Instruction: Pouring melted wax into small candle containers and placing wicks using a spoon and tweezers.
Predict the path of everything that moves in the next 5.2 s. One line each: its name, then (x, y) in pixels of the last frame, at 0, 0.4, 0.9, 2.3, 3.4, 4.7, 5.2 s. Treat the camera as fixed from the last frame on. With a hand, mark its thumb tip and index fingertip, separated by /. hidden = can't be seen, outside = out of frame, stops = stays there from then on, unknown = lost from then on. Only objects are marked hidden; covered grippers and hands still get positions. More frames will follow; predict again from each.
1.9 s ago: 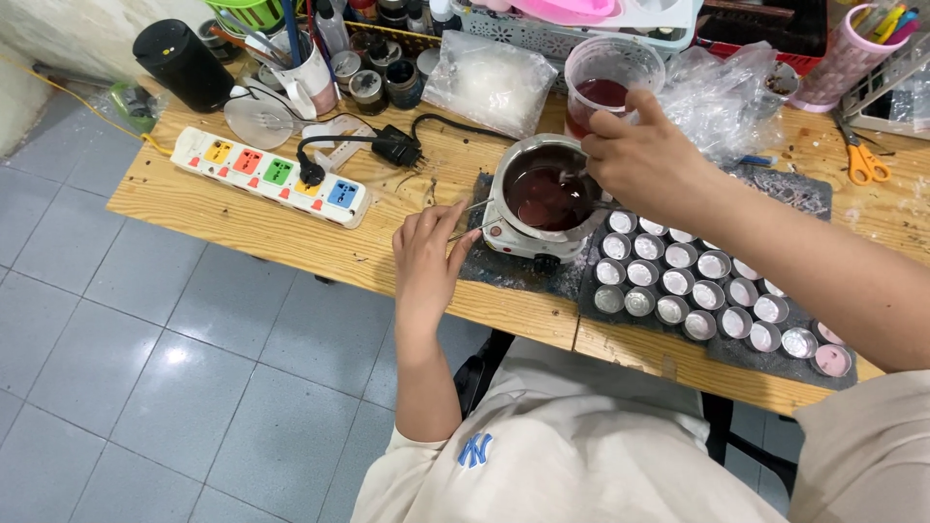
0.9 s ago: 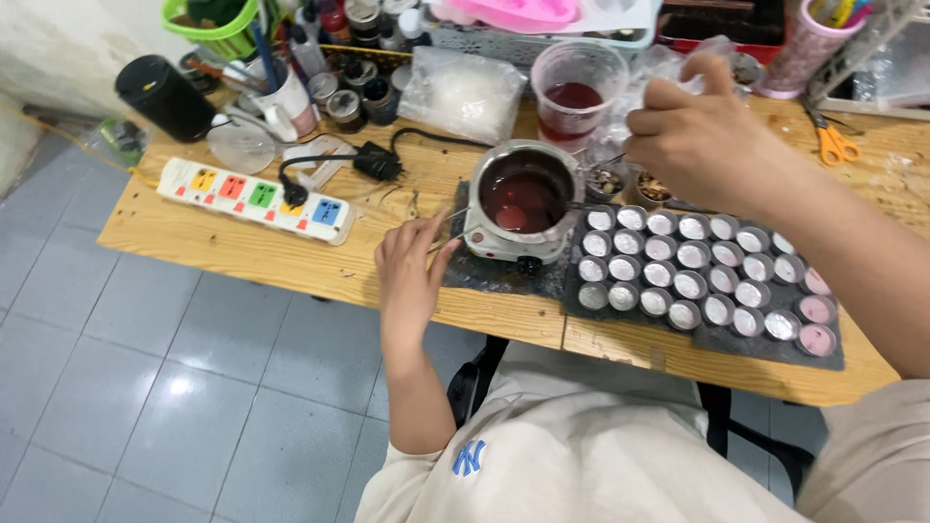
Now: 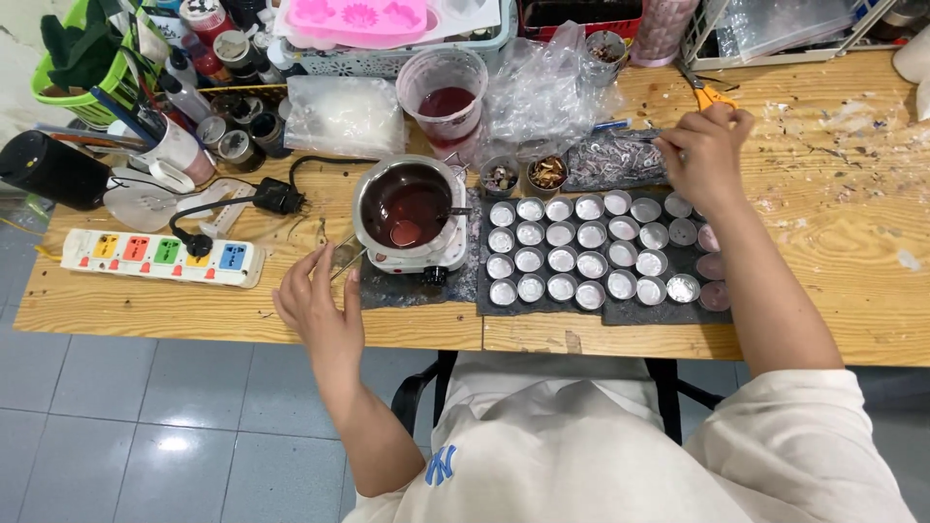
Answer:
metal tweezers: (639, 138) (642, 139) (448, 200) (427, 184) (413, 223) (476, 228) (472, 227)
small aluminium tealight cup: hidden hidden hidden (416, 197) (405, 237) (442, 225) (438, 224)
right hand: (659, 142)/(663, 145) (657, 148)/(669, 146) (468, 201)/(475, 183) (437, 178)/(444, 172) (417, 217)/(426, 199) (497, 245)/(498, 242) (499, 240)/(500, 237)

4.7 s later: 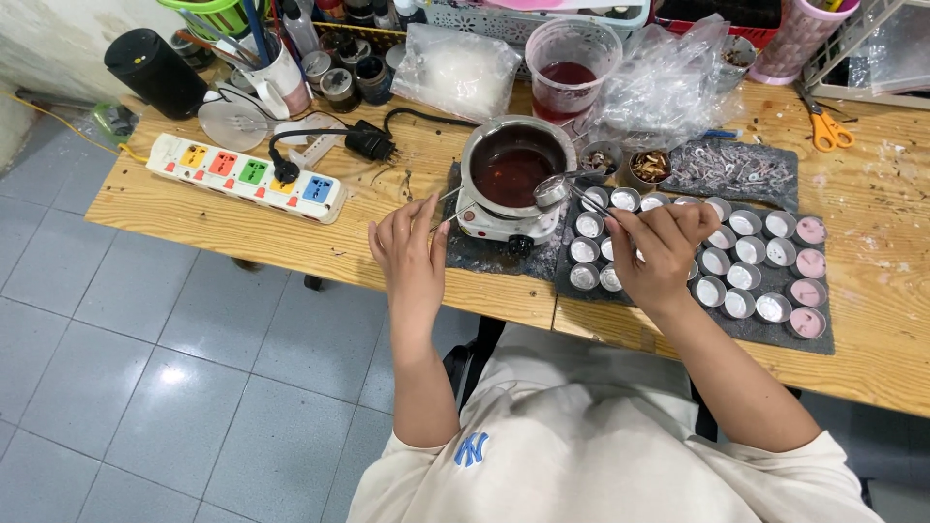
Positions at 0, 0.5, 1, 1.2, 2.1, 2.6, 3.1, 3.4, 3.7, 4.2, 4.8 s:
metal tweezers: (590, 199) (589, 197) (646, 205) (693, 215) (840, 269) (852, 272) (845, 270) (902, 281) (862, 272) (737, 255) hidden
small aluminium tealight cup: (551, 190) (549, 189) (601, 191) (642, 195) (802, 271) (790, 277) stops
left hand: (446, 228)/(435, 197) (447, 228)/(436, 196) (448, 225)/(438, 195) (448, 227)/(437, 196) (678, 261)/(696, 246) (749, 280)/(761, 262) (752, 277)/(751, 254) (721, 274)/(724, 249) (714, 288)/(721, 256) (589, 252)/(590, 217) (442, 217)/(382, 204)
right hand: (607, 220)/(612, 216) (613, 214)/(618, 211) (662, 224)/(668, 221) (703, 234)/(713, 231) (882, 296)/(863, 283) (869, 286)/(881, 280) (861, 289)/(873, 278) (877, 275)/(886, 262) (860, 270)/(867, 258) (735, 262)/(746, 263) (631, 203)/(643, 163)

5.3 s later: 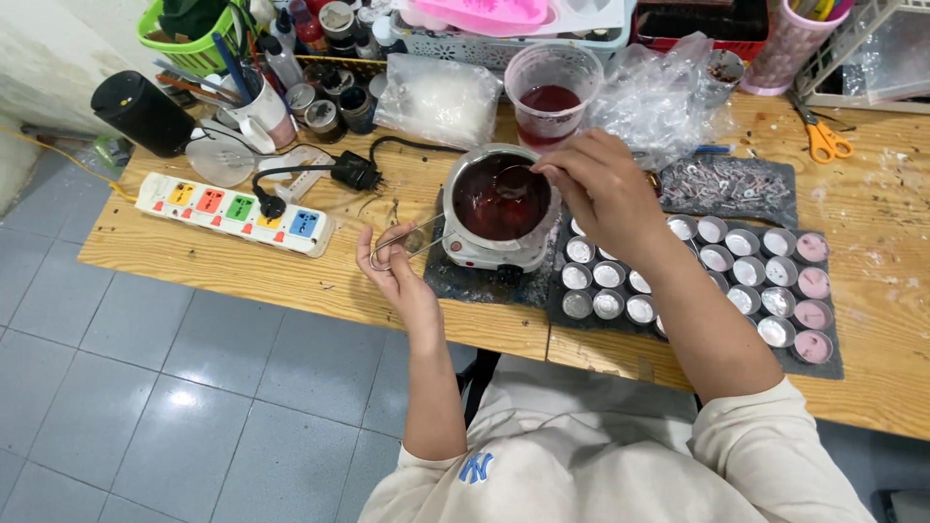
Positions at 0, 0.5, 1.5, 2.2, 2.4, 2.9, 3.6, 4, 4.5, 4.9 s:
metal spoon: (516, 177) (520, 174) (517, 196) (509, 199) (506, 201) (521, 198) (511, 189) (506, 206) (525, 174) (523, 176)
left hand: (392, 250)/(372, 226) (393, 243)/(362, 223) (433, 252)/(414, 222) stops
right hand: (546, 173)/(542, 166) (557, 177)/(555, 172) (538, 200)/(538, 196) (533, 198)/(527, 188) (549, 193)/(539, 189) (558, 175)/(549, 179) (553, 190)/(544, 185) (551, 203)/(541, 196) (561, 191)/(555, 183) (559, 189)/(554, 184)

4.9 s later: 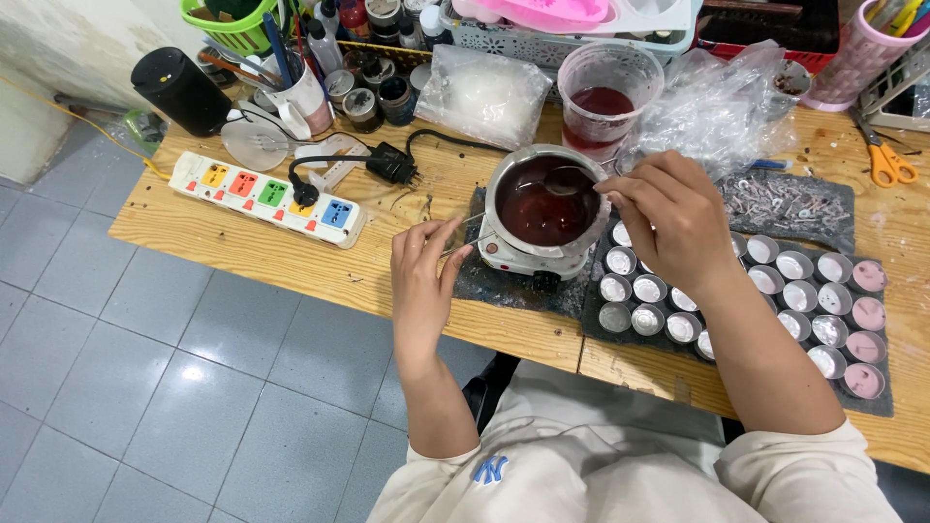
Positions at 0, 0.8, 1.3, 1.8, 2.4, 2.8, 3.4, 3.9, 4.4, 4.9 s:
metal spoon: (570, 177) (549, 200) (533, 193) (568, 190) (571, 185) (561, 187) (559, 199) (575, 206) (572, 187) (568, 181)
right hand: (610, 193)/(605, 188) (582, 208)/(577, 203) (570, 216)/(567, 208) (611, 185)/(607, 189) (628, 163)/(613, 169) (600, 190)/(593, 189) (602, 200)/(596, 200) (607, 196)/(601, 197) (612, 187)/(606, 187) (609, 188)/(601, 185)

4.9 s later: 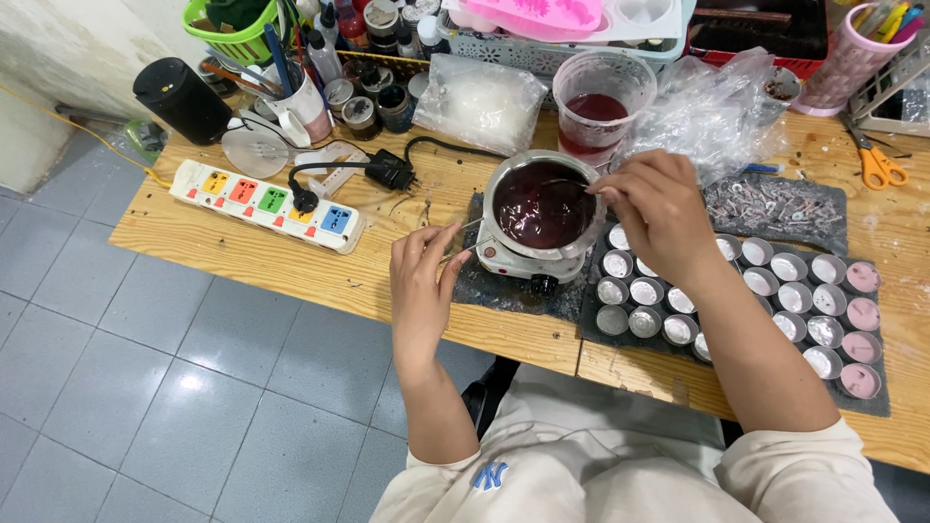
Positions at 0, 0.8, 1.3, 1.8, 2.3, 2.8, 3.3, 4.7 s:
metal spoon: (564, 185) (577, 212) (574, 174) (571, 174) (588, 206) (574, 180) (575, 229) (583, 237)
right hand: (604, 192)/(596, 189) (613, 179)/(601, 189) (622, 178)/(609, 177) (621, 182)/(611, 178) (634, 162)/(614, 179) (643, 159)/(624, 165) (636, 197)/(613, 207) (672, 272)/(655, 269)

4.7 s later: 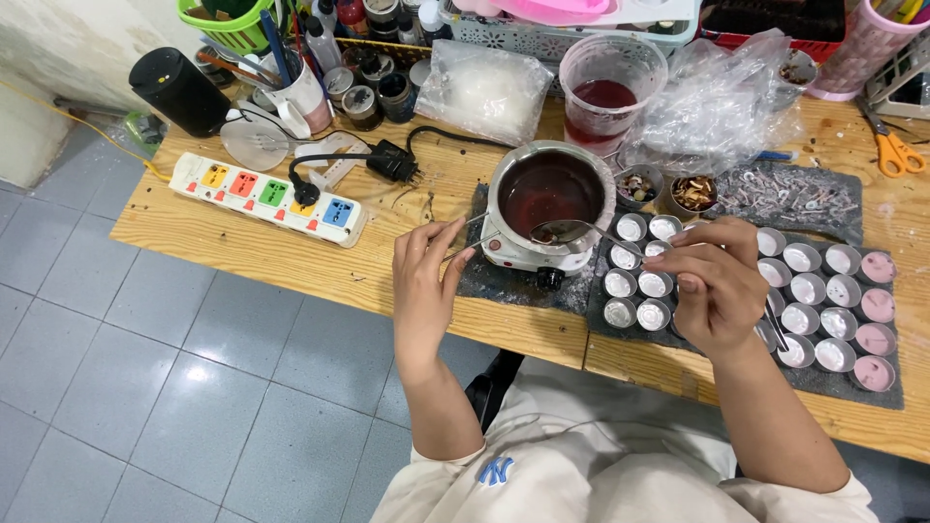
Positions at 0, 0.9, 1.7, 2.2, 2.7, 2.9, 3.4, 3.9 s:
metal spoon: (584, 228) (584, 231) (585, 218) (869, 179) (898, 200) (904, 200) (676, 185) (619, 198)
right hand: (675, 264)/(658, 261) (668, 292)/(649, 273) (695, 201)/(663, 208) outside outside/(928, 248) outside/(912, 241) (787, 222)/(750, 215) (698, 213)/(705, 184)

